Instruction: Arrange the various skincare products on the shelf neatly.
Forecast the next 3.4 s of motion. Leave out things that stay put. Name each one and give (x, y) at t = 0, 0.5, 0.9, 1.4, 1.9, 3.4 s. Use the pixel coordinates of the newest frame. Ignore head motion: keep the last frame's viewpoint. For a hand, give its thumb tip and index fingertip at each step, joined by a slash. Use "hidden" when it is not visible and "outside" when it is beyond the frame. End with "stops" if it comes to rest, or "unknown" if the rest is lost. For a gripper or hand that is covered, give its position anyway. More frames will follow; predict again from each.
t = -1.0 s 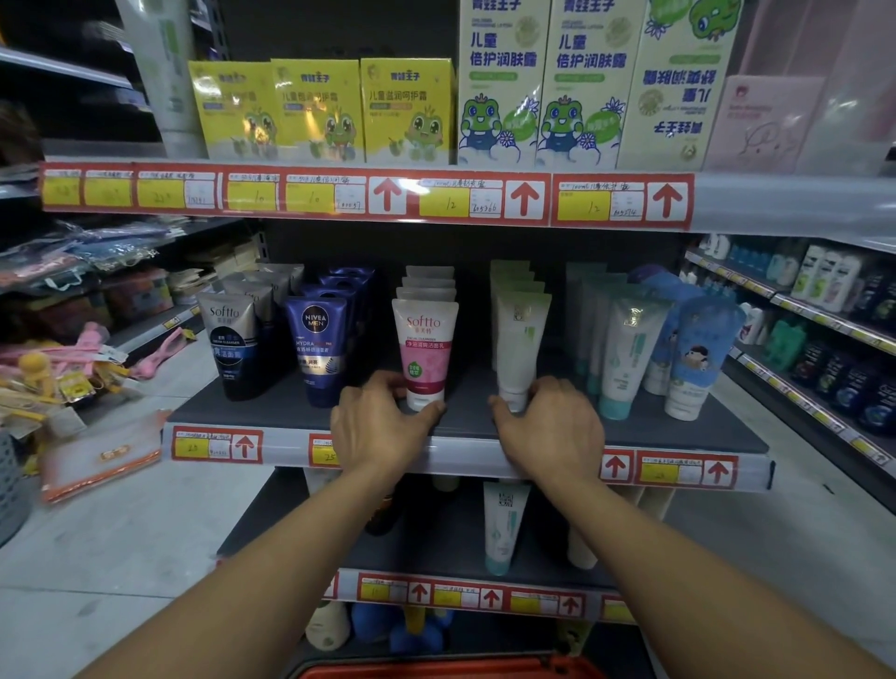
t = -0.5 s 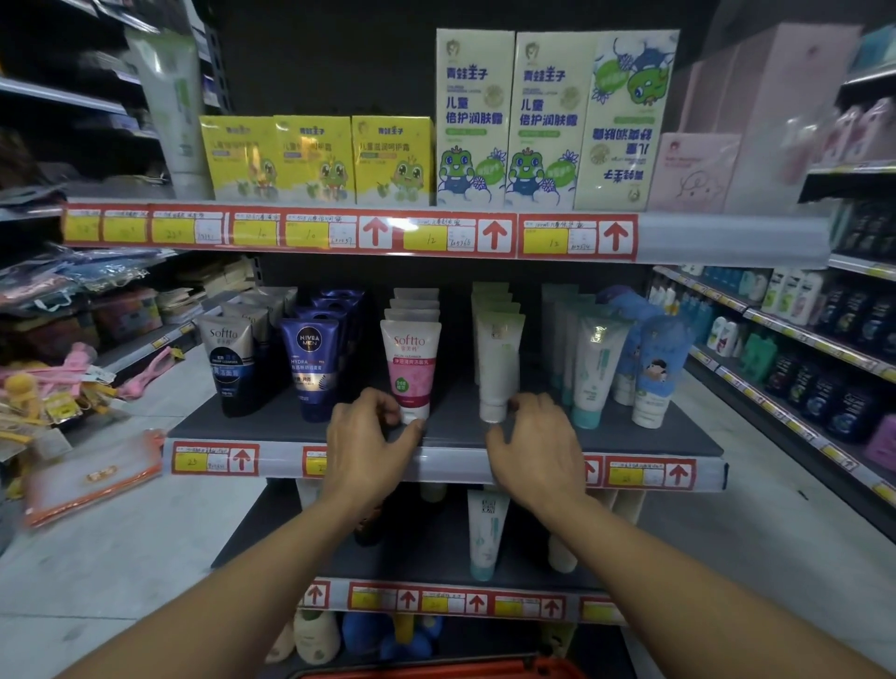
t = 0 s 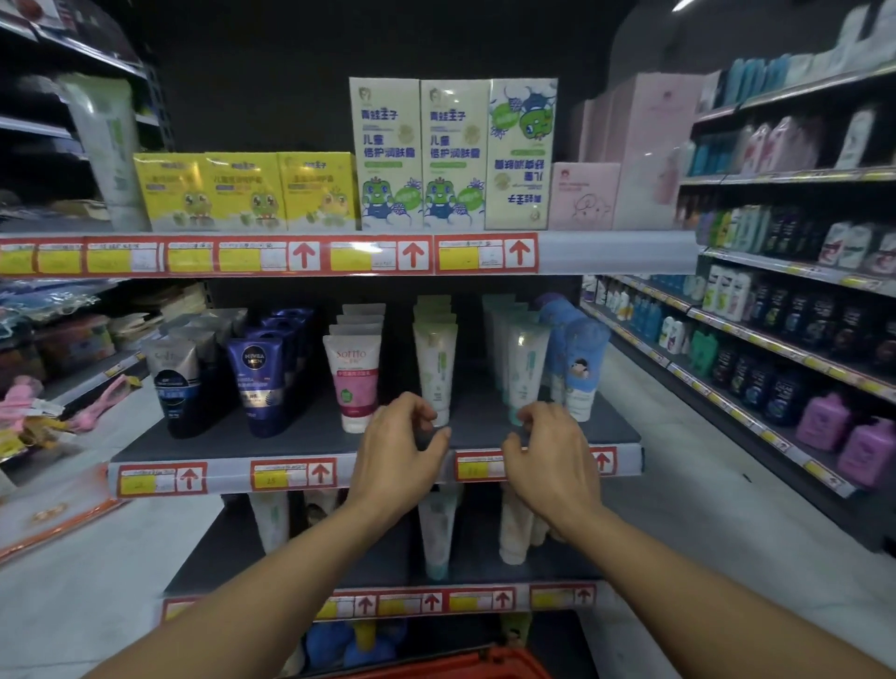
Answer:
left hand: (446, 429)/(435, 420) (525, 420)/(510, 405) (542, 415)/(510, 389) (543, 411)/(517, 398) (545, 412)/(517, 407) (543, 416)/(509, 407)
right hand: (514, 430)/(521, 409) (592, 423)/(604, 406) (565, 405)/(604, 392) (570, 406)/(601, 406) (576, 408)/(604, 409) (586, 406)/(608, 406)

